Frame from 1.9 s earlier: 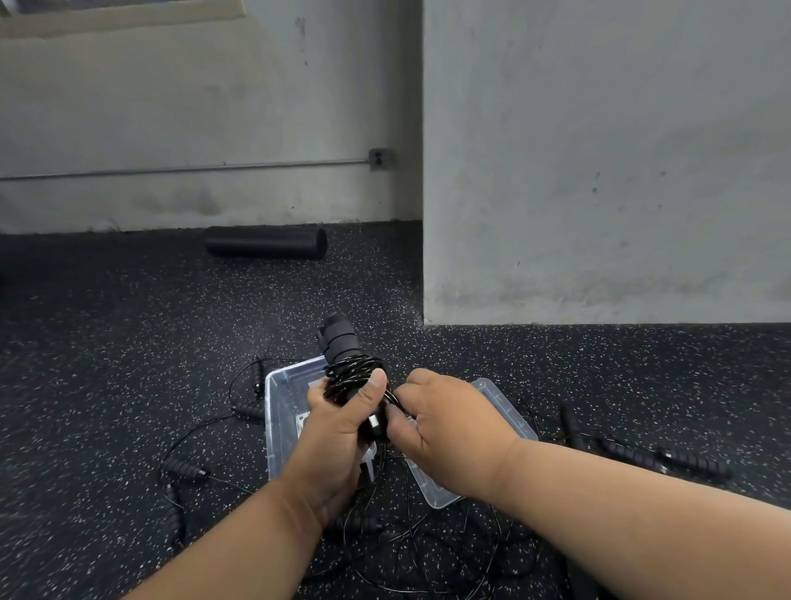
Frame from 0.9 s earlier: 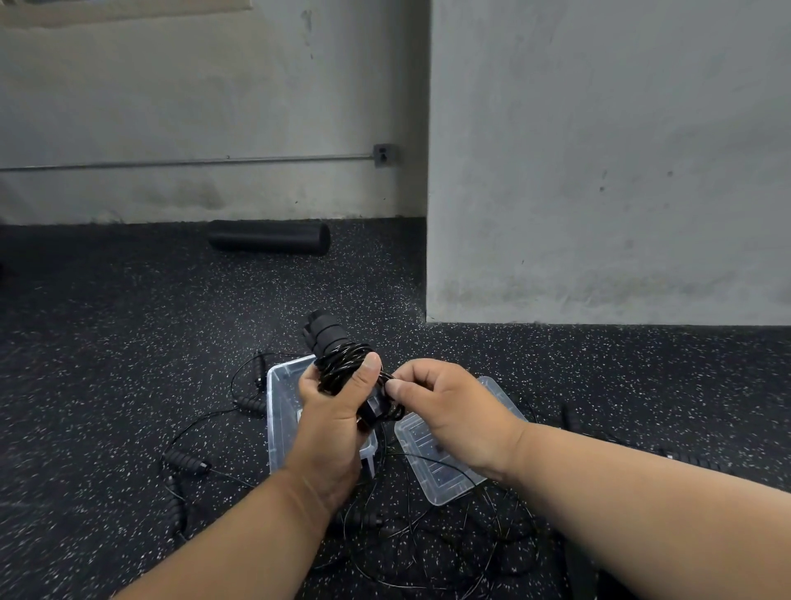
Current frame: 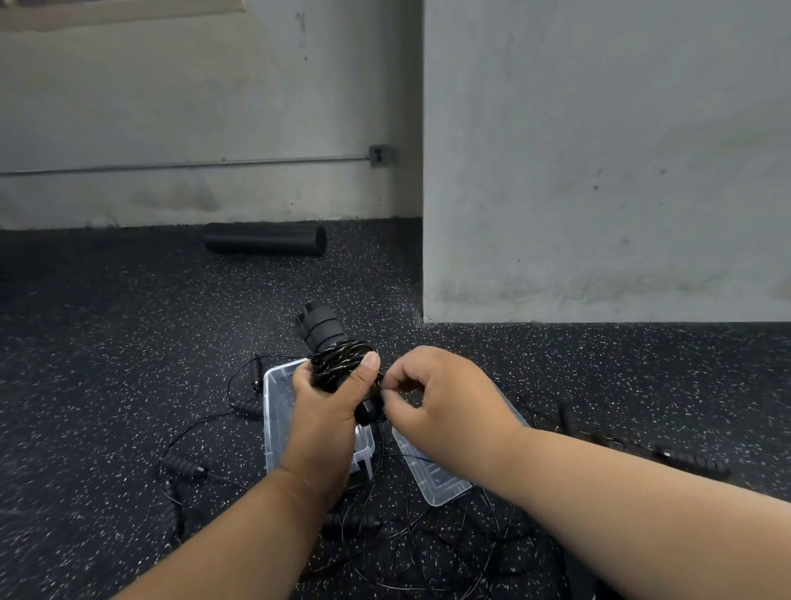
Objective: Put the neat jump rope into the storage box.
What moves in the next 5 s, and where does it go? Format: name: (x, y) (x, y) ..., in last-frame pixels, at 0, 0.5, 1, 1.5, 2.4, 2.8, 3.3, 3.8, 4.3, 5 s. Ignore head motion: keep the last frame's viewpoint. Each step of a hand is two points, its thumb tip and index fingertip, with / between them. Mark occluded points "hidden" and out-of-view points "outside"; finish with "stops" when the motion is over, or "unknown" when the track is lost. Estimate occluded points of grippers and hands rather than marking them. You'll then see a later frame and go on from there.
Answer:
coiled black jump rope: (340, 361) (333, 359) (349, 364) (357, 359) (366, 358) (365, 361) (352, 364) (353, 360) (375, 362) (399, 388)
left hand: (382, 363)/(349, 351) (373, 359)/(335, 348) (378, 362)/(363, 362) (368, 354)/(376, 364) (368, 349)/(380, 358) (372, 356)/(388, 362) (393, 387)/(346, 336) (384, 366)/(372, 359) (386, 362)/(398, 367) (419, 404)/(420, 377)
right hand: (385, 391)/(387, 398) (381, 394)/(371, 400) (372, 399)/(384, 405) (375, 409)/(397, 407) (380, 386)/(400, 414) (379, 402)/(402, 424) (399, 412)/(416, 426) (376, 430)/(398, 432) (390, 407)/(418, 419) (405, 367)/(420, 369)

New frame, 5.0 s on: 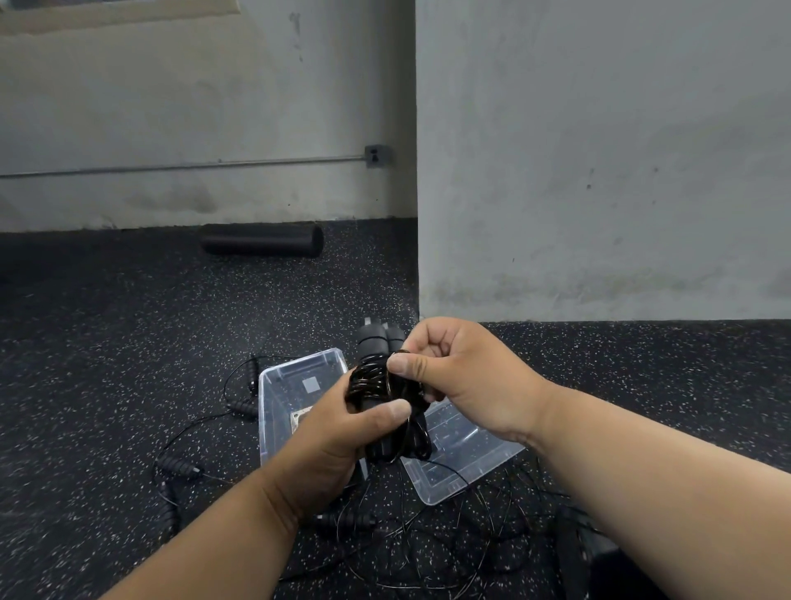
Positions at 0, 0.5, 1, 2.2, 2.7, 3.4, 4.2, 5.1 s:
coiled black jump rope: (384, 387) (379, 388) (373, 396) (388, 428) (394, 439) (386, 430) (387, 417) (375, 409)
left hand: (403, 403)/(407, 376) (401, 405)/(394, 378) (399, 414)/(387, 385) (410, 462)/(397, 397) (414, 475)/(406, 410) (414, 464)/(397, 401) (392, 402)/(394, 386) (372, 374)/(375, 380)
right hand: (390, 366)/(405, 368) (396, 369)/(407, 380) (407, 376)/(395, 382) (413, 419)/(409, 425) (416, 425)/(428, 434) (408, 435)/(420, 434) (400, 420)/(412, 410) (398, 390)/(388, 396)

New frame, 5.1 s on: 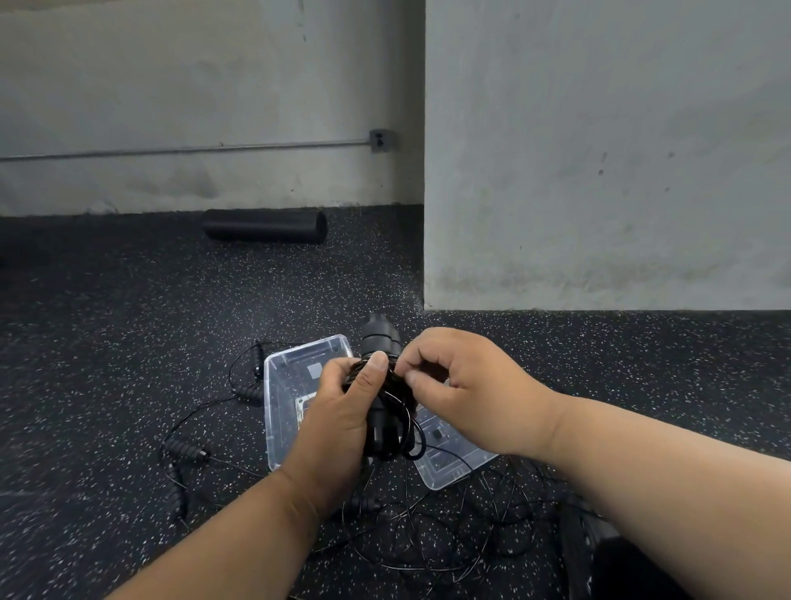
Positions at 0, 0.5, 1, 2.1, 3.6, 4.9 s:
coiled black jump rope: (387, 393) (391, 397) (391, 402) (375, 406) (328, 395) (304, 361)
left hand: (384, 357)/(386, 364) (397, 368)/(382, 374) (386, 388)/(375, 378) (393, 395)/(392, 393) (352, 432)/(323, 388) (316, 407)/(289, 389)
right hand: (410, 374)/(400, 380) (403, 375)/(401, 381) (412, 384)/(414, 382) (397, 375)/(397, 385) (409, 378)/(409, 381) (387, 370)/(384, 367)

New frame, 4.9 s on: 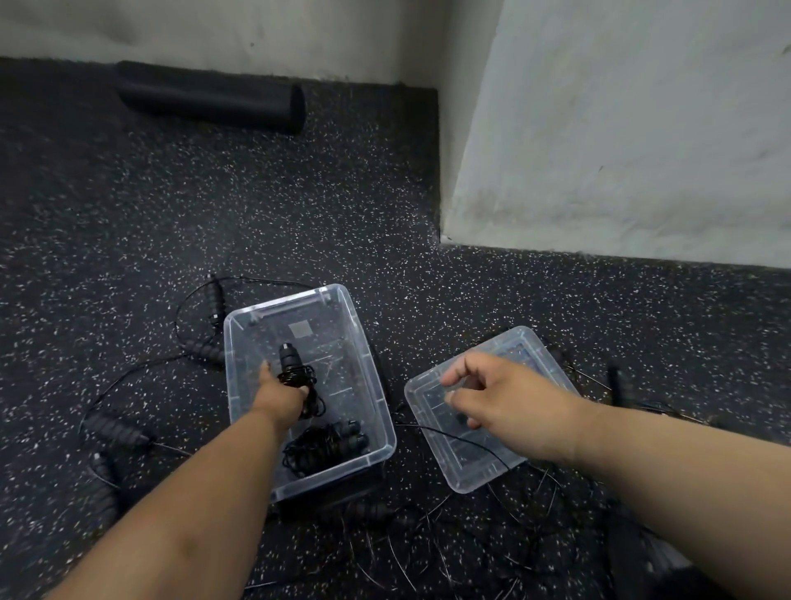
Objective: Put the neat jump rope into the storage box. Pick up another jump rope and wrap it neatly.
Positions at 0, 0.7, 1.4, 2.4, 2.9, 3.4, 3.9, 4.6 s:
coiled black jump rope: (298, 380) (306, 388) (294, 387) (539, 343) stops
clear plastic storage box: (309, 386) (309, 386) (309, 386) (324, 385) (524, 348) (538, 343) stops
left hand: (304, 390)/(263, 361) (319, 404)/(286, 377) (304, 407)/(271, 383) (336, 440)/(354, 428) (456, 409)/(464, 411) (460, 384)/(470, 381) (423, 480)/(410, 457) (460, 465)/(458, 462)
right hand: (446, 393)/(440, 387) (431, 397)/(425, 393) (445, 404)/(441, 400) (554, 427)/(548, 427) (614, 430)/(608, 413) (610, 437)/(610, 435) (598, 452)/(593, 448) (583, 458)/(583, 457)

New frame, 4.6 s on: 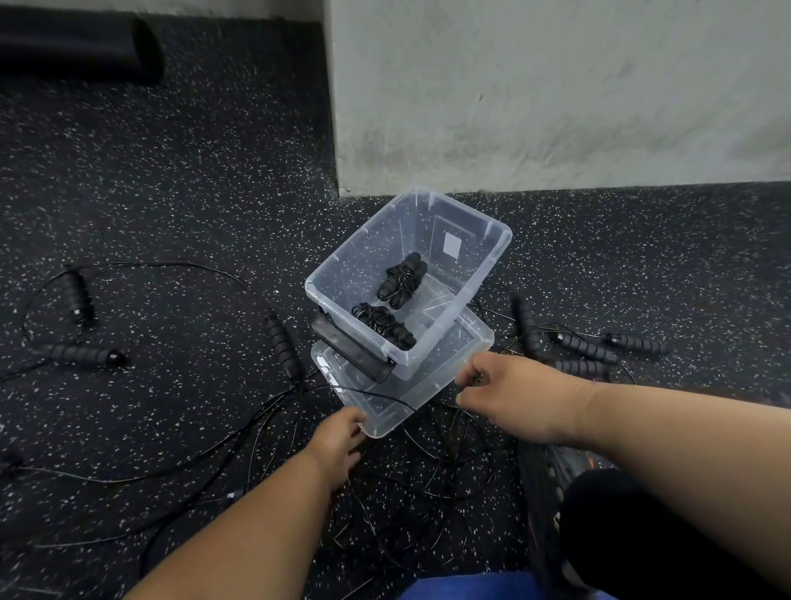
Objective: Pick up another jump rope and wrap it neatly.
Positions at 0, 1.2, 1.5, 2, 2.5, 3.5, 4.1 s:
loose black jump rope: hidden (382, 518) (380, 496) (422, 460) (328, 396) hidden (391, 379)
left hand: (368, 420)/(369, 417) (356, 509)/(349, 489) (375, 487)/(363, 493) (429, 452)/(410, 479) (241, 352)/(265, 382) (500, 518)/(464, 424) (432, 442)/(473, 515)
right hand: (455, 392)/(457, 390) (458, 443)/(460, 437) (450, 447)/(452, 441) (431, 476)/(413, 390) (387, 418)/(409, 426) unknown

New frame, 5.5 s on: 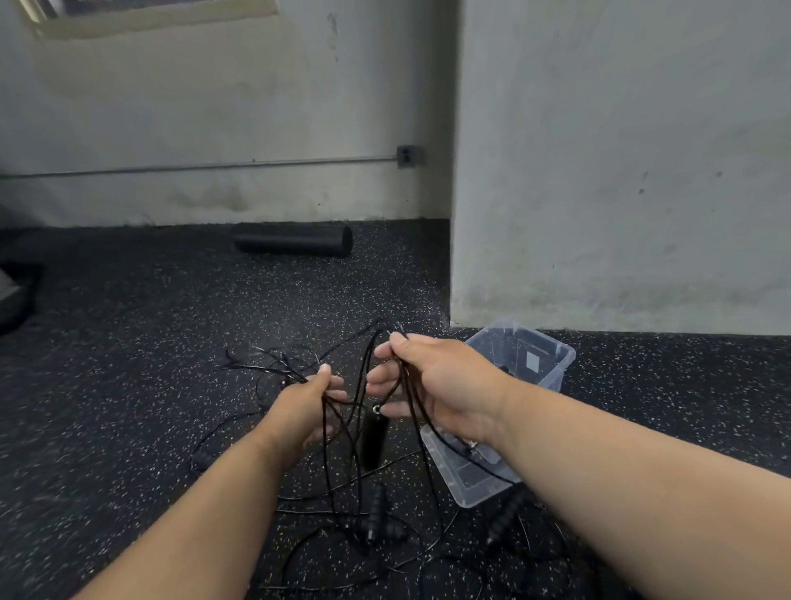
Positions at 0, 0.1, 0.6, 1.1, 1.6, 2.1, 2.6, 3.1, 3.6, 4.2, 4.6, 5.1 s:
loose black jump rope: (374, 402) (387, 391) (413, 428) (389, 421) (420, 413) (440, 401) (388, 403) (372, 399) (353, 397) (384, 395) (342, 410) (411, 414)
left hand: (328, 367)/(345, 387) (345, 376)/(355, 395) (404, 452)/(428, 422) (392, 403)/(391, 423) (369, 382)/(377, 390) (374, 428)/(353, 402) (398, 398)/(392, 385) (392, 374)/(405, 403) (390, 373)/(398, 366) (414, 392)/(411, 451) (360, 349)/(375, 374) (434, 451)/(437, 471)
right hand: (389, 335)/(373, 355) (401, 330)/(383, 350) (394, 370)/(384, 386) (408, 369)/(415, 384) (428, 341)/(422, 369) (412, 349)/(404, 367) (385, 371)/(388, 382) (417, 368)/(395, 369) (421, 376)/(436, 402) (471, 311)/(453, 324) (423, 417)/(426, 442) (444, 264)/(421, 286)

